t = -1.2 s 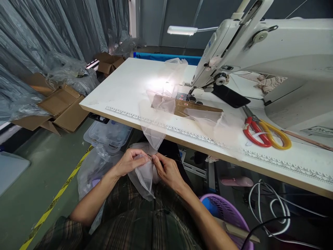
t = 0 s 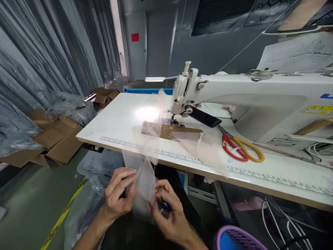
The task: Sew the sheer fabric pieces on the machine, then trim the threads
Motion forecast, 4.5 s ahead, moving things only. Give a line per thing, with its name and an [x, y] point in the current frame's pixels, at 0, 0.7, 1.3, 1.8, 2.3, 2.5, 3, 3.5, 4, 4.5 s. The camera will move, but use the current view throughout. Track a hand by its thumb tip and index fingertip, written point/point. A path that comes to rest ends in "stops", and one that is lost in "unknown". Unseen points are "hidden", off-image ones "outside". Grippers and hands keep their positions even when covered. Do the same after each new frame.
blue and black thread snips: [162, 204] [161, 190] [158, 188] [154, 186] [165, 188] [165, 187] [163, 196] [163, 192] [164, 197] [154, 193]
sheer pale pink fabric pieces: [143, 182] [145, 207] [142, 204] [141, 205] [143, 196] [145, 196] [144, 198] stops
left hand: [134, 185]/[139, 179] [150, 190]/[152, 193] [148, 190]/[150, 193] [147, 189]/[148, 193] [133, 173]/[131, 174] [143, 188]/[140, 181] [151, 191]/[153, 191] [146, 183]/[144, 190] [149, 191]/[148, 193] [148, 193]/[147, 195]
right hand: [152, 201]/[154, 204] [160, 196]/[159, 202] [156, 185]/[154, 196] [154, 185]/[152, 196] [151, 189]/[153, 192] [154, 183]/[156, 197] [151, 198]/[153, 204] [153, 194]/[151, 198] [155, 194]/[153, 202] [154, 191]/[158, 205]

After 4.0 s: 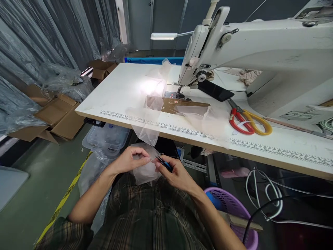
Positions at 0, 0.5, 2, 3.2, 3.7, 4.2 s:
blue and black thread snips: [164, 164] [155, 160] [174, 151] [172, 141] [167, 145] [167, 145]
sheer pale pink fabric pieces: [146, 167] [145, 166] [149, 163] [147, 154] [149, 155] [150, 156]
left hand: [151, 159]/[150, 161] [150, 160]/[149, 162] [149, 150]/[146, 148] [136, 176]/[138, 179] [151, 145]/[149, 156] [152, 149]/[151, 158]
right hand: [156, 161]/[154, 167] [156, 159]/[159, 170] [163, 146]/[162, 144] [160, 134]/[157, 141] [155, 139]/[152, 142] [155, 138]/[153, 143]

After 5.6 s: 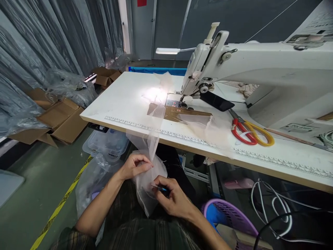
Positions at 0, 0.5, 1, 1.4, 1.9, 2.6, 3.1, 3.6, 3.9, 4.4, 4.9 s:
blue and black thread snips: [161, 189] [152, 166] [150, 165] [155, 163] [169, 169] [166, 152] [167, 149] [163, 182] [163, 180] [149, 165] [148, 165]
sheer pale pink fabric pieces: [149, 177] [144, 177] [143, 176] [145, 178] [148, 172] [149, 164] [153, 159] [151, 175] [150, 176] [147, 178] [145, 176]
left hand: [152, 166]/[152, 168] [146, 164]/[146, 166] [145, 162]/[144, 166] [147, 167]/[145, 171] [146, 154]/[148, 151] [157, 174]/[156, 165] [154, 159]/[156, 161] [147, 159]/[154, 162] [151, 166]/[153, 168] [147, 165]/[149, 167] [147, 165]/[146, 169]
right hand: [154, 189]/[156, 193] [154, 160]/[153, 176] [152, 161]/[153, 175] [152, 168]/[150, 170] [160, 166]/[161, 172] [154, 145]/[159, 146] [156, 144]/[159, 146] [154, 181]/[149, 182] [155, 177]/[151, 178] [151, 161]/[153, 173] [150, 162]/[151, 172]

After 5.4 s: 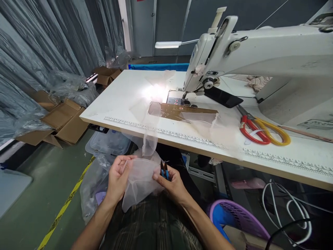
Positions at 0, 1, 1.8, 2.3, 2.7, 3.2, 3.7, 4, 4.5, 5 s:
blue and black thread snips: [165, 171] [166, 167] [162, 176] [163, 189] [176, 166] [223, 165] [225, 165] [214, 160] [184, 163] [172, 168]
sheer pale pink fabric pieces: [142, 179] [147, 178] [144, 169] [148, 175] [160, 180] [196, 175] [198, 177] [191, 175] [157, 170] [150, 174]
left hand: [132, 160]/[131, 160] [151, 163]/[149, 167] [170, 199]/[174, 204] [175, 240]/[181, 241] [146, 174]/[149, 160] [154, 174]/[150, 178] [168, 178]/[168, 176] [146, 161]/[148, 164] [146, 160]/[144, 148] [136, 172]/[133, 157]
right hand: [153, 175]/[153, 174] [156, 166]/[156, 175] [159, 169]/[163, 185] [155, 199]/[159, 204] [170, 171]/[169, 174] [214, 167]/[212, 167] [214, 167]/[212, 165] [204, 162]/[203, 165] [176, 163]/[176, 166] [165, 166]/[164, 160]

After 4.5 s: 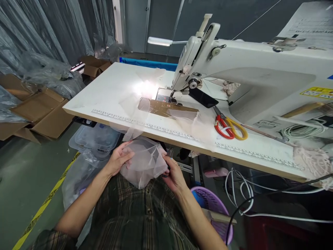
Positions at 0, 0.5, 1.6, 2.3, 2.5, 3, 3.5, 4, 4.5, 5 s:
blue and black thread snips: [169, 154] [158, 160] [154, 158] [150, 160] [155, 160] [150, 141] [151, 156] [155, 160] [155, 171] [162, 171]
sheer pale pink fabric pieces: [144, 162] [138, 166] [136, 164] [136, 164] [139, 163] [138, 156] [132, 160] [137, 161] [137, 167] [136, 164]
left hand: [135, 153]/[133, 142] [124, 165]/[122, 150] [113, 147]/[117, 149] [117, 150]/[115, 147] [135, 146]/[132, 142] [125, 143]/[120, 136] [135, 164]/[138, 158] [128, 150]/[131, 147] [135, 156]/[132, 158] [131, 149]/[131, 152]
right hand: [162, 155]/[162, 157] [152, 158]/[152, 153] [149, 154]/[147, 151] [145, 158]/[143, 153] [150, 157]/[147, 151] [142, 137]/[139, 143] [145, 162]/[143, 159] [142, 157]/[143, 162] [142, 172]/[144, 178] [148, 179]/[147, 175]

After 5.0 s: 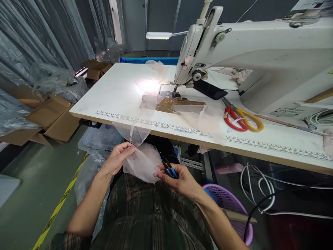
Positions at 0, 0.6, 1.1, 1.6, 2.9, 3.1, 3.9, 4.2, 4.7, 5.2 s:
blue and black thread snips: [169, 169] [157, 154] [150, 152] [147, 155] [171, 158] [163, 150] [184, 171] [180, 161] [179, 161] [174, 162]
sheer pale pink fabric pieces: [143, 162] [147, 166] [144, 166] [142, 166] [146, 164] [147, 163] [157, 175] [153, 167] [155, 169] [152, 167]
left hand: [136, 148]/[136, 151] [144, 155]/[144, 156] [144, 155]/[144, 158] [143, 154]/[142, 158] [154, 172]/[154, 157] [153, 167]/[154, 156] [159, 168]/[165, 169] [152, 155]/[155, 158] [164, 163]/[167, 161] [160, 158]/[157, 162]
right hand: [155, 177]/[154, 173] [160, 150]/[155, 162] [148, 147]/[145, 157] [147, 151]/[151, 164] [164, 153]/[163, 152] [154, 146]/[152, 143] [169, 173]/[171, 176] [165, 164]/[165, 165] [165, 162]/[165, 165] [163, 161]/[165, 168]

